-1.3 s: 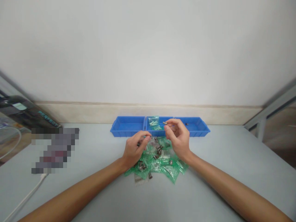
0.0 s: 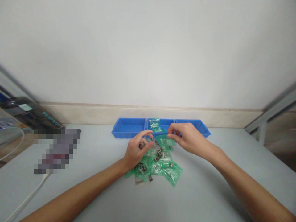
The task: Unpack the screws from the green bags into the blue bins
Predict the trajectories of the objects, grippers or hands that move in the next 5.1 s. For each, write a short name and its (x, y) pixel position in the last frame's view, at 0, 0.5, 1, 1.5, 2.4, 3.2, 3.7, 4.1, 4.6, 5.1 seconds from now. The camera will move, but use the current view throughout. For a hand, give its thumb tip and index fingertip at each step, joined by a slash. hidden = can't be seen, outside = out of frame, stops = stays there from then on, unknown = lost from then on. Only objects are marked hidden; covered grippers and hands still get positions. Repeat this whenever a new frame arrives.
small green bag of screws: (163, 134) (155, 134) (156, 135) (155, 135) (155, 135) (157, 136) (156, 139) (154, 139) (157, 134) (157, 137)
left hand: (153, 140)/(152, 132) (150, 137)/(150, 139) (151, 138)/(146, 145) (152, 138)/(149, 145) (150, 139)/(147, 144) (153, 140)/(152, 142) (157, 142)/(154, 142) (153, 141)/(150, 146) (152, 138)/(150, 139) (153, 139)/(151, 143)
right hand: (169, 134)/(171, 137) (158, 139)/(158, 141) (158, 138)/(160, 144) (159, 139)/(160, 142) (159, 141)/(164, 148) (160, 141)/(162, 148) (159, 140)/(163, 148) (158, 143)/(163, 151) (161, 139)/(166, 147) (158, 140)/(163, 147)

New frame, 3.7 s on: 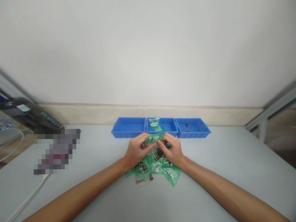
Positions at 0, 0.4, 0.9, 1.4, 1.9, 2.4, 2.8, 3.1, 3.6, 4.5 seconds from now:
left hand: (156, 141)/(154, 141) (153, 141)/(150, 146) (152, 138)/(150, 139) (153, 138)/(151, 142) (153, 139)/(149, 147) (154, 139)/(152, 141) stops

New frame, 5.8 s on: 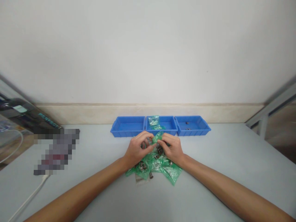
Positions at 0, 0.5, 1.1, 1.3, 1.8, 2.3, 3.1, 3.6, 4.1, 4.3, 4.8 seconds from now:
small green bag of screws: (158, 136) (156, 136) (153, 136) (153, 137) (154, 136) (152, 136) (151, 137) (154, 134) (155, 137) (153, 134) (153, 134)
left hand: (156, 143)/(154, 140) (153, 140)/(154, 140) (151, 139)/(150, 143) (152, 139)/(151, 141) (152, 139)/(150, 140) (152, 140)/(150, 143) (154, 139)/(151, 143) (151, 136)/(150, 141) (151, 136)/(151, 138) (150, 135)/(148, 133) (154, 139)/(150, 142)
right hand: (158, 139)/(165, 149) (157, 140)/(161, 150) (158, 138)/(162, 148) (158, 139)/(164, 148) (157, 139)/(161, 149) (156, 141)/(160, 150) (157, 139)/(159, 145) (158, 139)/(157, 136) (156, 139)/(159, 142) (154, 136)/(163, 142) (157, 135)/(163, 141)

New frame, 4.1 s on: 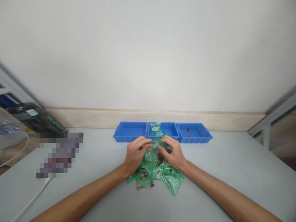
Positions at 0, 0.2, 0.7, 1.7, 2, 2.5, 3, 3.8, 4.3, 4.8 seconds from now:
small green bag of screws: (157, 143) (155, 140) (155, 140) (207, 100) (167, 130) stops
left hand: (152, 143)/(153, 144) (151, 141)/(149, 139) (155, 145)/(151, 148) (151, 143)/(149, 155) (153, 143)/(149, 156) (152, 143)/(149, 155) (153, 143)/(152, 148) (154, 145)/(157, 144) (154, 145)/(155, 143) (153, 145)/(155, 144)
right hand: (158, 145)/(160, 149) (156, 143)/(164, 148) (159, 141)/(164, 147) (203, 107)/(198, 110) (176, 129)/(174, 130) (166, 155)/(160, 153) (159, 144)/(157, 147) (158, 146)/(155, 150) (161, 144)/(159, 149) (161, 146)/(157, 148)

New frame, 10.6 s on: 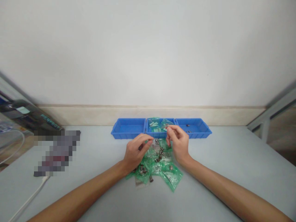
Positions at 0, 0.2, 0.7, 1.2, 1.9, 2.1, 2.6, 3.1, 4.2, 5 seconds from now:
small metal screw: (165, 129) (175, 122) (179, 124) (184, 127) stops
right hand: (168, 126)/(167, 128) (174, 117)/(172, 119) (168, 141)/(168, 147) (170, 160)/(177, 164) (158, 140)/(156, 140) stops

